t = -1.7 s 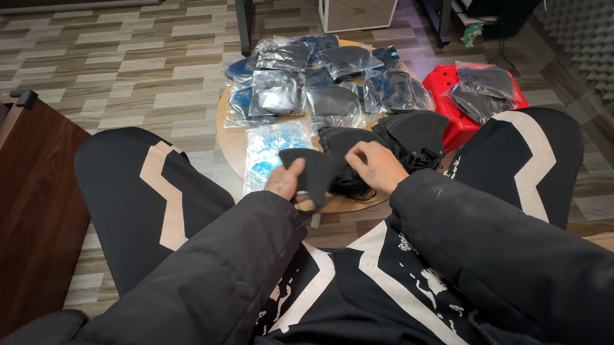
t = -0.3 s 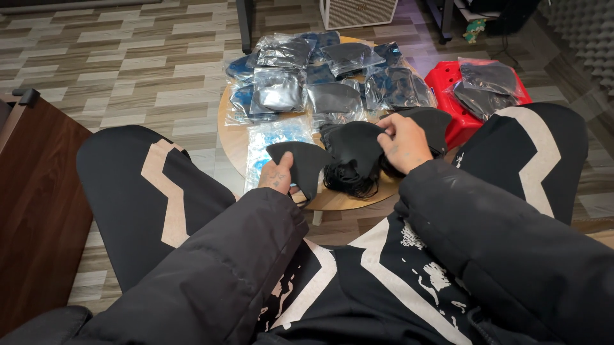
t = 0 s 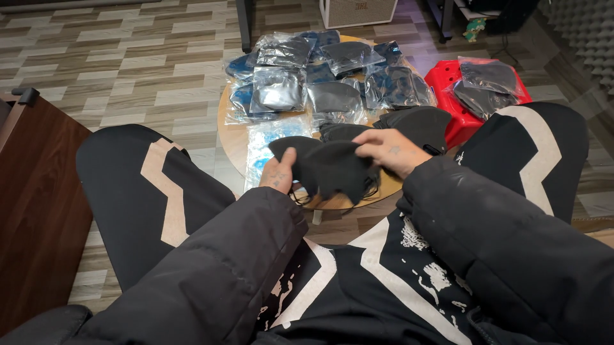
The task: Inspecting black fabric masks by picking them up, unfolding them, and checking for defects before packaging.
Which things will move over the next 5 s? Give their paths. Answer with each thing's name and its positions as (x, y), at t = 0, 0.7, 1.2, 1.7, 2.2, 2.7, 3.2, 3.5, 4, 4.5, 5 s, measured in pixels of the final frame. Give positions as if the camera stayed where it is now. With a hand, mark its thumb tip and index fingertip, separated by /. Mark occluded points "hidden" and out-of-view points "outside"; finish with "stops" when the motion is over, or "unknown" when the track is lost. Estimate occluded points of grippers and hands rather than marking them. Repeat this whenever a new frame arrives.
stack of black fabric masks: (297, 158) (320, 169) (333, 161) (333, 164) (311, 169) (314, 168) (313, 169) (311, 168) (299, 159) (320, 168) (328, 166)
black fabric mask: hidden hidden hidden hidden (348, 143) (348, 143) (348, 143) (352, 147) (335, 165) (329, 165) hidden
left hand: (293, 148)/(285, 157) (303, 128)/(307, 151) (296, 129)/(309, 125) (301, 131)/(315, 130) (297, 157)/(291, 165) (298, 156)/(290, 162) (311, 154)/(299, 160) (306, 155)/(296, 161) (293, 148)/(286, 155) (312, 148)/(311, 156) (312, 135)/(311, 148)
right hand: (356, 152)/(351, 144) (350, 147)/(352, 147) (349, 141)/(343, 152) (346, 142)/(339, 154) (353, 157)/(353, 158) (358, 167)/(357, 161) (361, 161)/(362, 155) (369, 146)/(371, 143) (357, 146)/(353, 137) (341, 153)/(343, 149) (343, 142)/(340, 153)

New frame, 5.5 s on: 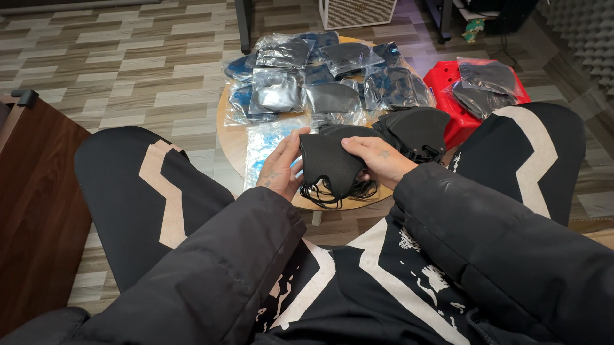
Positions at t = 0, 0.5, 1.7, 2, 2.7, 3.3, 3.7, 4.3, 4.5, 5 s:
stack of black fabric masks: (330, 163) (327, 166) (311, 169) (309, 169) (312, 170) (323, 170) (332, 163) (330, 166) (322, 170) (307, 166)
black fabric mask: hidden hidden (346, 143) (349, 147) (324, 170) (329, 167) hidden hidden hidden hidden
left hand: (296, 134)/(308, 129) (320, 142)/(319, 151) (295, 159)/(284, 162) (299, 154)/(289, 157) (312, 150)/(304, 151) (312, 133)/(312, 154) (296, 134)/(307, 126) (321, 146)/(322, 151) (310, 155)/(305, 161) (296, 155)/(284, 157)
right hand: (342, 140)/(338, 156) (340, 142)/(336, 152) (358, 162)/(361, 155) (371, 146)/(370, 142) (343, 155)/(340, 148) (341, 148)/(344, 143) (344, 140)/(338, 150) (338, 140)/(337, 151) (339, 146)/(336, 153) (352, 166)/(354, 162)

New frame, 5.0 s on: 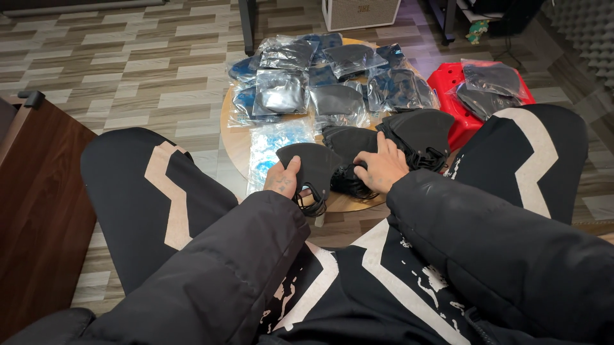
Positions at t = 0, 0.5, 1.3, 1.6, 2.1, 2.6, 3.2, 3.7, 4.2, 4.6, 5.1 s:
stack of black fabric masks: (311, 167) (313, 167) (311, 169) (321, 170) (332, 167) (333, 162) (327, 167) (313, 168) (314, 168) (305, 164) (318, 172)
black fabric mask: (350, 144) (350, 144) (330, 163) (332, 165) hidden hidden hidden hidden hidden hidden hidden
black fabric mask: hidden hidden hidden hidden hidden hidden hidden (350, 144) (350, 144) (360, 149) (331, 169)
left hand: (300, 156)/(287, 157) (302, 157)/(290, 158) (312, 152)/(303, 155) (319, 151)/(317, 156) (312, 142)/(318, 151) (297, 132)/(310, 127) (313, 154)/(311, 159) (304, 156)/(293, 159) (306, 157)/(293, 160) (292, 153)/(281, 158) (314, 156)/(308, 156)
right hand: (356, 168)/(358, 163) (365, 158)/(368, 152) (352, 152)/(350, 144) (351, 151)/(352, 150) (347, 143)/(343, 154) (344, 142)/(341, 157) (342, 143)/(341, 155) (355, 168)/(356, 164) (369, 156)/(372, 151) (384, 136)/(380, 132) (348, 155)/(349, 151)

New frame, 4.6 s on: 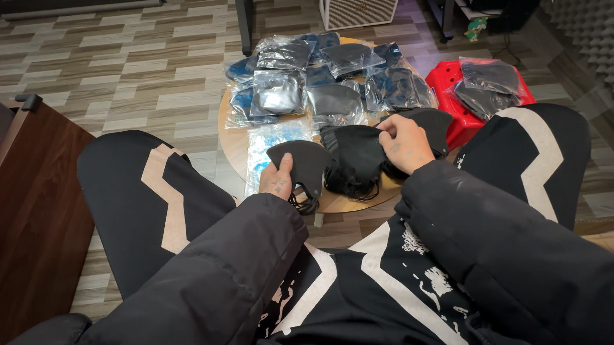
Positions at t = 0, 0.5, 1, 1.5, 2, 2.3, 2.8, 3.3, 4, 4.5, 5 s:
stack of black fabric masks: (303, 165) (316, 173) (325, 173) (330, 166) (331, 167) (331, 167) (310, 167) (309, 170) (305, 169) (306, 162) (321, 170)
black fabric mask: (358, 149) (329, 170) (331, 170) hidden hidden hidden hidden hidden hidden hidden hidden
black fabric mask: hidden hidden hidden hidden hidden hidden (347, 145) (347, 145) (354, 150) (335, 165) (331, 165)
left hand: (290, 154)/(279, 159) (312, 157)/(306, 157) (313, 140)/(313, 159) (294, 136)/(307, 131) (295, 136)/(310, 131) (324, 147)/(324, 152) (298, 157)/(285, 160) (299, 157)/(287, 159) (300, 158)/(289, 160) (297, 153)/(288, 154) (314, 146)/(313, 151)
right hand: (382, 136)/(378, 132) (346, 155)/(347, 151) (342, 154)/(344, 150) (343, 144)/(339, 158) (342, 142)/(341, 157) (341, 142)/(339, 155) (352, 168)/(354, 166) (353, 166)/(354, 163) (376, 132)/(374, 128) (354, 148)/(349, 142) (344, 153)/(346, 152)

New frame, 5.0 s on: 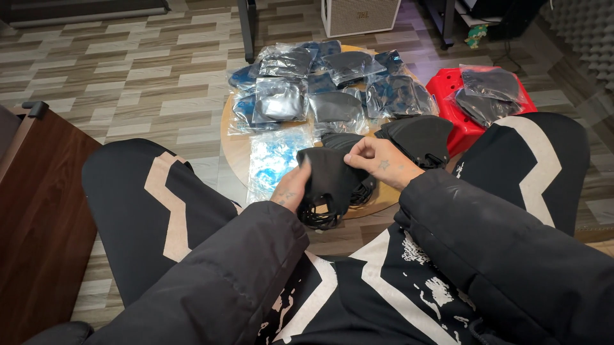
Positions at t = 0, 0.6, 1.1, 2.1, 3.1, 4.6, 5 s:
stack of black fabric masks: (322, 177) (331, 171) (332, 171) (313, 173) (297, 165) (327, 167) (329, 170)
black fabric mask: hidden hidden hidden (349, 152) (355, 158) (330, 164) hidden
left hand: (315, 154)/(314, 159) (296, 144)/(306, 139) (296, 144)/(309, 139) (299, 166)/(284, 168) (283, 160)/(272, 163) (290, 140)/(303, 135) (293, 144)/(308, 136)
right hand: (345, 160)/(347, 159) (346, 148)/(342, 163) (345, 147)/(343, 162) (354, 175)/(355, 170) (374, 142)/(370, 138) (344, 146)/(339, 159) (340, 145)/(331, 156)

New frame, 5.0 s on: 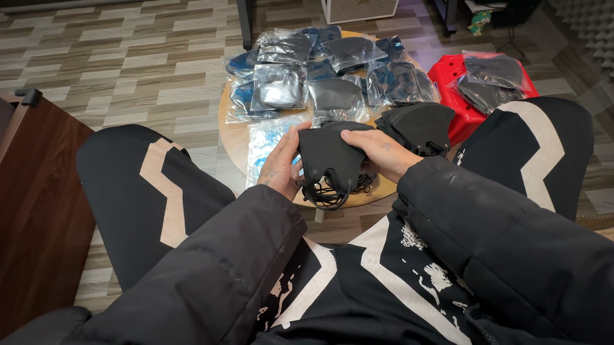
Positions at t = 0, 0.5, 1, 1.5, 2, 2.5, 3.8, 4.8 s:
stack of black fabric masks: (330, 158) (328, 159) (308, 160) (309, 161) (304, 158) (311, 164) (329, 161) (305, 160)
black fabric mask: hidden hidden (347, 142) (347, 142) (353, 149) (325, 160) hidden hidden
left hand: (293, 130)/(308, 123) (322, 147)/(322, 152) (293, 157)/(279, 159) (299, 155)/(286, 158) (292, 151)/(279, 156) (311, 149)/(305, 150) (292, 129)/(309, 125) (291, 150)/(274, 154)
right hand: (341, 132)/(332, 143) (339, 133)/(337, 144) (351, 164)/(353, 164) (353, 161)/(354, 159) (371, 139)/(366, 128) (345, 149)/(344, 141) (339, 138)/(334, 153) (352, 164)/(354, 162)

